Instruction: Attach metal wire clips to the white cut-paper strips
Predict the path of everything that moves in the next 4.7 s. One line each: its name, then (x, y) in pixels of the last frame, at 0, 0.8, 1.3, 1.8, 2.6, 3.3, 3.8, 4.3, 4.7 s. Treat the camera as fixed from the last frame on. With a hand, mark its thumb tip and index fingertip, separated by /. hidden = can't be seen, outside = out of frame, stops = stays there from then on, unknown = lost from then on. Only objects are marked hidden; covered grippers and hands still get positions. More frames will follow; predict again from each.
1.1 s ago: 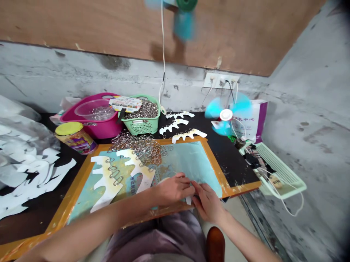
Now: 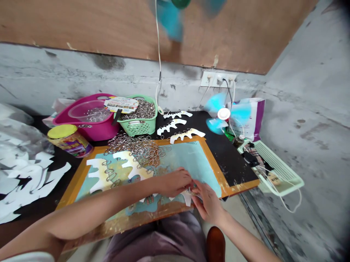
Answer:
white cut-paper strip with metal clips: (186, 196) (187, 195) (187, 199) (185, 198) (185, 199) (185, 198) (187, 200) (186, 243) (184, 205)
left hand: (187, 188)/(190, 191) (181, 193)/(182, 195) (186, 195)/(185, 196) (180, 192)/(182, 196) (184, 192)/(183, 194) (182, 203)/(184, 195) (187, 195)/(186, 192) (185, 235)/(176, 239) (181, 213)/(176, 216)
right hand: (195, 198)/(193, 182) (193, 196)/(184, 187) (192, 195)/(188, 190) (192, 197)/(182, 188) (189, 198)/(188, 193) (191, 192)/(189, 192) (191, 193)/(190, 193) (195, 232)/(196, 233) (192, 201)/(194, 207)

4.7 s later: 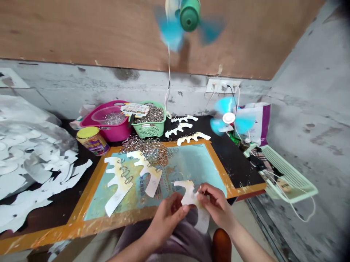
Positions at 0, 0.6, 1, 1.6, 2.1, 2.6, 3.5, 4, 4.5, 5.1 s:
white cut-paper strip with metal clips: (191, 199) (192, 208) (188, 217) (185, 207) (185, 212) (186, 205) (186, 189) (185, 187) (188, 190) (195, 190)
left hand: (190, 205)/(185, 209) (196, 211)/(179, 222) (185, 211)/(176, 224) (176, 193)/(180, 203) (181, 193)/(177, 205) unknown
right hand: (199, 195)/(201, 202) (191, 200)/(198, 207) (188, 200)/(192, 211) (186, 199)/(191, 205) (185, 206)/(185, 211) (190, 204)/(192, 211) (191, 185)/(189, 183) (191, 185)/(189, 185) (192, 185)/(189, 190) (193, 191)/(189, 191)

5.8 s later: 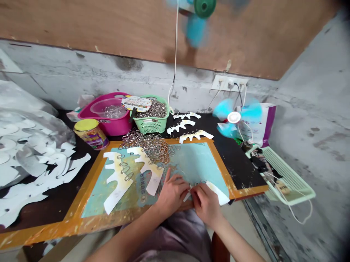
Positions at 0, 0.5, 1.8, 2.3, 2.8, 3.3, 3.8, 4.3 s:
white cut-paper strip with metal clips: (196, 189) (196, 190) (197, 189) (196, 189) (195, 190) (195, 193) (195, 199) (196, 206)
left hand: (188, 190)/(190, 191) (188, 189)/(189, 191) (183, 185)/(185, 191) (186, 188)/(186, 190) (181, 206)/(187, 197) (188, 191)/(189, 181) (194, 201)/(190, 196) (194, 214)/(186, 196)
right hand: (195, 193)/(191, 193) (196, 191)/(191, 192) (195, 196)/(191, 185) (195, 192)/(191, 194) (195, 196)/(191, 195) (192, 191)/(193, 190) (193, 198)/(199, 206) (194, 200)/(195, 204)

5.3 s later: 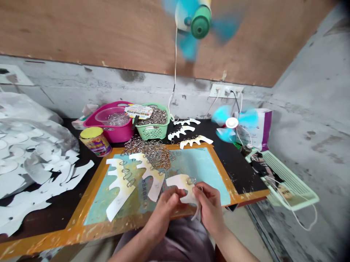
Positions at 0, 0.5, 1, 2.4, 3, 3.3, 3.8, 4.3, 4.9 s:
white cut-paper strip with metal clips: (191, 195) (193, 192) (191, 197) (183, 189) (184, 188) (181, 184) (180, 187) (181, 206) (183, 220)
left hand: (177, 192)/(184, 191) (195, 194)/(184, 205) (185, 190)/(183, 195) (182, 177)/(181, 187) (181, 176)/(181, 184) (178, 174)/(176, 189) (178, 177)/(180, 185) (178, 191)/(179, 202) (184, 209)/(180, 231)
right hand: (194, 188)/(195, 198) (194, 187)/(198, 199) (194, 190)/(202, 203) (190, 183)/(188, 181) (188, 183)/(190, 184) (188, 182)/(187, 185) (186, 183)/(186, 179) (189, 206)/(193, 217) (194, 221)/(194, 235)

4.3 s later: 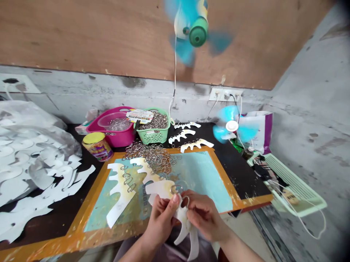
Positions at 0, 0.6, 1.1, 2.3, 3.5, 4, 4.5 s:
white cut-paper strip with metal clips: (182, 213) (183, 227) (186, 221) (179, 192) (181, 192) (182, 192) (197, 199)
left hand: (178, 197)/(180, 208) (184, 216)/(181, 238) (181, 213)/(185, 214) (176, 185)/(177, 187) (176, 185)/(178, 190) (177, 187)/(179, 191) (184, 220)/(189, 195)
right hand: (189, 213)/(193, 224) (193, 228)/(194, 243) (197, 223)/(199, 236) (183, 186)/(181, 187) (185, 190)/(183, 188) (185, 189)/(183, 188) (206, 194)/(205, 200)

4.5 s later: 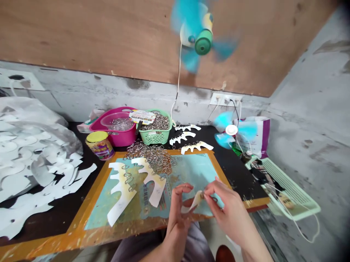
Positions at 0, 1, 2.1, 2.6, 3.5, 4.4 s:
white cut-paper strip with metal clips: (199, 198) (192, 203) stops
left hand: (187, 217)/(191, 194) (176, 205)/(185, 199) (180, 202)/(181, 205) (180, 203)/(180, 206) (176, 205)/(184, 203) (177, 209)/(178, 210)
right hand: (207, 194)/(206, 199) (185, 202)/(183, 206) (187, 209)/(183, 211) (189, 207)/(184, 208) (191, 212)/(184, 202) (187, 214)/(181, 209)

